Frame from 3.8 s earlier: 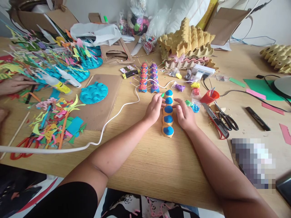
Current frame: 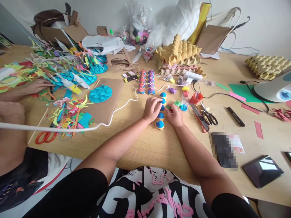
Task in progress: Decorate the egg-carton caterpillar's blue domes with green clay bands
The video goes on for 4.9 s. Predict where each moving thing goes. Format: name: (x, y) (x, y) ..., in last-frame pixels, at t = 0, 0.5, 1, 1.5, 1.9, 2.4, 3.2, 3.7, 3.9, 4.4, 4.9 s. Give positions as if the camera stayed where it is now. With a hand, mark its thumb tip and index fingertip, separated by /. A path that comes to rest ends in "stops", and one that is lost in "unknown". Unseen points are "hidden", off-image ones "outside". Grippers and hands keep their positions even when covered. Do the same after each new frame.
small green clay piece: hidden hidden hidden (163, 107) (162, 115) (163, 111) (164, 111) (164, 109) (163, 111) stops
left hand: (161, 103)/(162, 101) (162, 103)/(162, 101) (164, 108)/(164, 103) (166, 108)/(166, 106) (159, 114)/(159, 114) (162, 109)/(161, 109) (158, 107)/(159, 104) (160, 109)/(160, 105) (162, 111)/(162, 106) (162, 111)/(160, 112) (160, 109)/(161, 112)
right hand: (164, 107)/(165, 108) (166, 104)/(167, 109) (169, 106)/(168, 112) (168, 104)/(166, 113) (162, 118)/(163, 113) (163, 110)/(164, 110) (166, 109)/(165, 112) (167, 108)/(166, 111) (165, 110)/(164, 112) (161, 113)/(160, 109) (164, 111)/(163, 115)

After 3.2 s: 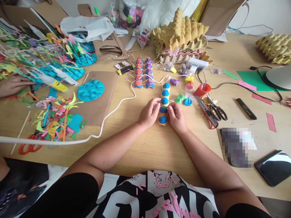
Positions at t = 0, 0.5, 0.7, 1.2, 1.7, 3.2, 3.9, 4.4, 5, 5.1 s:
left hand: (159, 103)/(160, 100) (162, 105)/(162, 100) (164, 108)/(164, 102) (164, 108)/(162, 108) (162, 106)/(162, 109) (163, 106)/(159, 109) (166, 111)/(166, 107) (165, 109)/(163, 111) stops
right hand: (168, 106)/(168, 108) (170, 105)/(169, 107) (168, 107)/(167, 108) (163, 111)/(162, 106) (168, 109)/(166, 113) (163, 111)/(163, 108) (170, 107)/(166, 116) (165, 110)/(164, 109) (167, 108)/(164, 114) (167, 108)/(165, 116)

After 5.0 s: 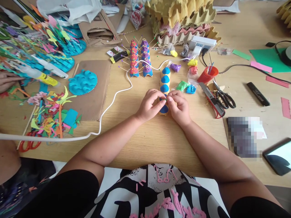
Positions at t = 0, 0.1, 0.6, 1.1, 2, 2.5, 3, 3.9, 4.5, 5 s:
small green clay piece: (164, 98) (164, 98) (166, 100) (166, 102) (165, 102) (164, 100) (165, 99) (170, 99) (167, 100) (168, 99)
left hand: (166, 101)/(165, 100) (166, 100)/(164, 101) (163, 96)/(161, 102) (159, 95)/(162, 101) (163, 98)/(162, 102) (165, 101)/(163, 103) (163, 98)/(162, 102) (162, 96)/(160, 101) (168, 103)/(166, 101) (164, 98)/(162, 100)
right hand: (167, 97)/(164, 105) (167, 97)/(165, 107) (160, 104)/(159, 97) (168, 96)/(166, 107) (168, 98)/(167, 104) (172, 96)/(167, 108) (164, 100)/(164, 101) (165, 99)/(165, 101) (169, 96)/(168, 110) (163, 102)/(163, 95)

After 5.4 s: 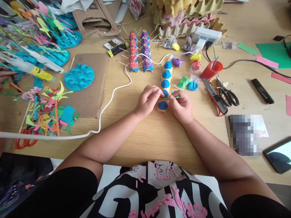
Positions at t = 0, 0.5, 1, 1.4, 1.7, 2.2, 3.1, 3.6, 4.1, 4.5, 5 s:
small green clay piece: (171, 97) (170, 96) (166, 96) (166, 98) (167, 99) (165, 96) (169, 95) (168, 95) (167, 96) (164, 95) (165, 96)
left hand: (160, 90)/(162, 98) (169, 100)/(167, 100) (165, 95)/(163, 98) (164, 93)/(161, 102) (163, 92)/(160, 101) (162, 92)/(162, 95) (163, 92)/(161, 94) (162, 91)/(159, 96) (164, 94)/(162, 96) (161, 90)/(158, 95) (162, 90)/(158, 100)
right hand: (169, 95)/(170, 102) (168, 95)/(169, 107) (167, 95)/(167, 98) (169, 96)/(166, 96) (160, 102)/(159, 93) (166, 95)/(166, 105) (162, 100)/(163, 87) (164, 97)/(162, 96) (173, 93)/(165, 101) (168, 94)/(166, 99) (173, 90)/(168, 103)

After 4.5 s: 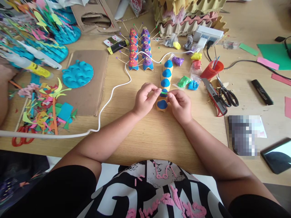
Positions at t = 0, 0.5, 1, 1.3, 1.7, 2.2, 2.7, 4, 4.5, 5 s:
small green clay piece: (164, 94) (165, 95) (166, 91) (165, 93) (166, 91) (167, 90) (159, 86) (163, 91) (165, 92) (165, 99)
yellow egg-carton caterpillar with blue domes: (165, 85) (165, 85) (165, 85) (165, 85) (165, 85) (165, 85) (165, 83) (166, 76) stops
left hand: (161, 89)/(158, 94) (162, 89)/(158, 99) (163, 90)/(161, 91) (162, 89)/(158, 96) (163, 91)/(162, 88) (161, 88)/(160, 87) (152, 81)/(153, 85) (160, 87)/(160, 89) (163, 90)/(164, 89) (161, 96)/(161, 95)
right hand: (168, 93)/(165, 99) (174, 90)/(168, 102) (168, 92)/(171, 95) (172, 90)/(169, 100) (169, 92)/(171, 90) (165, 95)/(168, 90) (162, 104)/(159, 93) (163, 94)/(167, 95) (171, 90)/(173, 90) (166, 95)/(170, 94)

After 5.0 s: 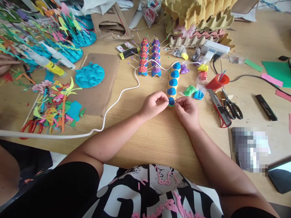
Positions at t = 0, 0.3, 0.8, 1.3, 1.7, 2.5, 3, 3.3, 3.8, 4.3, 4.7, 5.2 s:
small green clay piece: (171, 106) (171, 106) (170, 106) (170, 106) (170, 106) (169, 106) (169, 106) (170, 106) (170, 106) (169, 106) (172, 100) (171, 99)
left hand: (167, 103)/(167, 102) (165, 104)/(166, 103) (164, 105)/(166, 103) (164, 105)/(165, 101) (163, 104)/(164, 99) (161, 103)/(164, 99) (162, 102)/(164, 99) (162, 101)/(164, 99) (162, 100)/(164, 98) (159, 101)/(165, 98) (166, 92)/(165, 91) (167, 95)/(164, 94)
right hand: (172, 103)/(176, 102) (173, 105)/(175, 105) (172, 105)/(175, 105) (172, 105)/(175, 103) (173, 105)/(176, 102) (172, 103)/(176, 102) (173, 104)/(175, 102) (176, 103)/(177, 101) (175, 105)/(178, 102) (173, 108)/(176, 103) (175, 101)/(181, 99) (179, 96)/(181, 99)

